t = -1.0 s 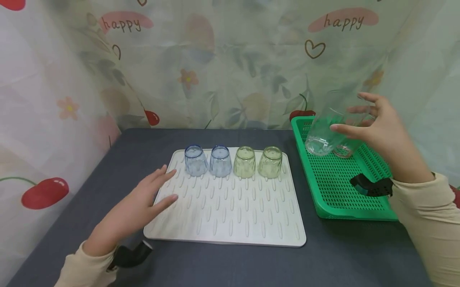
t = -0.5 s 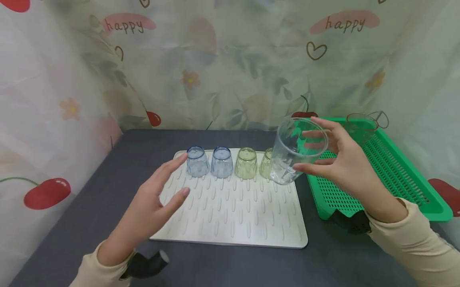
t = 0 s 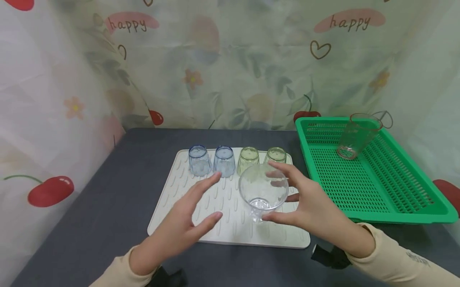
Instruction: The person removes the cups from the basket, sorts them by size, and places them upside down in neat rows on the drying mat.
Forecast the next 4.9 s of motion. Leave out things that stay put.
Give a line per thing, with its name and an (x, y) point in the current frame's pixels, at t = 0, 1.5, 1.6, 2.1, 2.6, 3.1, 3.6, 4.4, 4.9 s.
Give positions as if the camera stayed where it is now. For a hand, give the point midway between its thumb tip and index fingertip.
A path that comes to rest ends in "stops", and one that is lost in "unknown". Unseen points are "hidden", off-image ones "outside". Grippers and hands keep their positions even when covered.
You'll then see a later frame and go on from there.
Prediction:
large clear glass: (262, 192) (244, 200) (243, 198) (236, 196) (248, 190) (270, 200) (254, 193) (234, 187) (221, 189)
left hand: (221, 193) (241, 193) (240, 191) (229, 185) (217, 186) (218, 196) (200, 202) (194, 211) (195, 214)
right hand: (264, 188) (244, 208) (244, 209) (248, 211) (275, 189) (267, 186) (255, 175) (235, 170) (221, 173)

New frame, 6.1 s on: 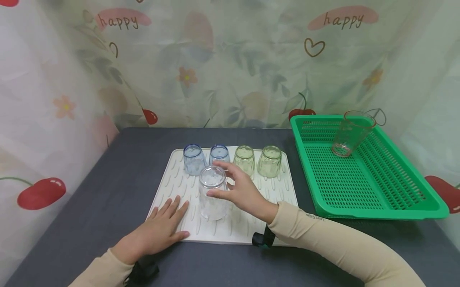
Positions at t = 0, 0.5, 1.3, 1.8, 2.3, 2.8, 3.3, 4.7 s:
right hand: (210, 176) (211, 177) (212, 177) (213, 175) (227, 169) (277, 126) (330, 96) (358, 115)

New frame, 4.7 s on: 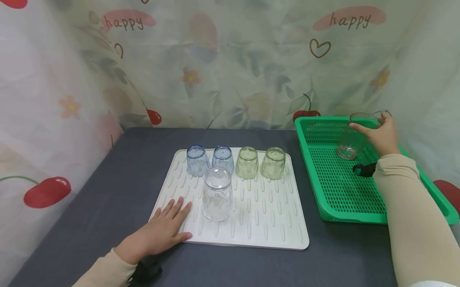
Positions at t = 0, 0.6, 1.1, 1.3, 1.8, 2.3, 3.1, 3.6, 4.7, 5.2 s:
large pink glass: (357, 136) (356, 136) (355, 140) (353, 136) (351, 130) (334, 126) (283, 168) (260, 198) (252, 212) (254, 211)
right hand: (365, 116) (362, 120) (359, 120) (359, 116) (354, 109) (335, 109) (283, 158) (260, 192) (252, 205) (253, 207)

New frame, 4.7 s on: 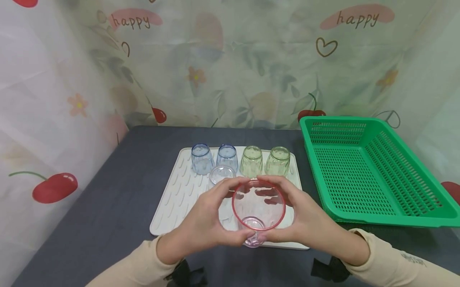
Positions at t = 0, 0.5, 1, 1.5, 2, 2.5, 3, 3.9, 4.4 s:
large pink glass: (257, 210) (259, 210) (257, 205) (249, 200) (251, 191) (266, 187) (275, 190) (271, 192) (265, 195)
left hand: (250, 204) (252, 203) (249, 197) (241, 188) (222, 178) (229, 192) (226, 188) (194, 179) (202, 198)
right hand: (257, 203) (258, 205) (256, 211) (253, 221) (275, 202) (303, 171) (291, 173) (275, 180) (266, 180)

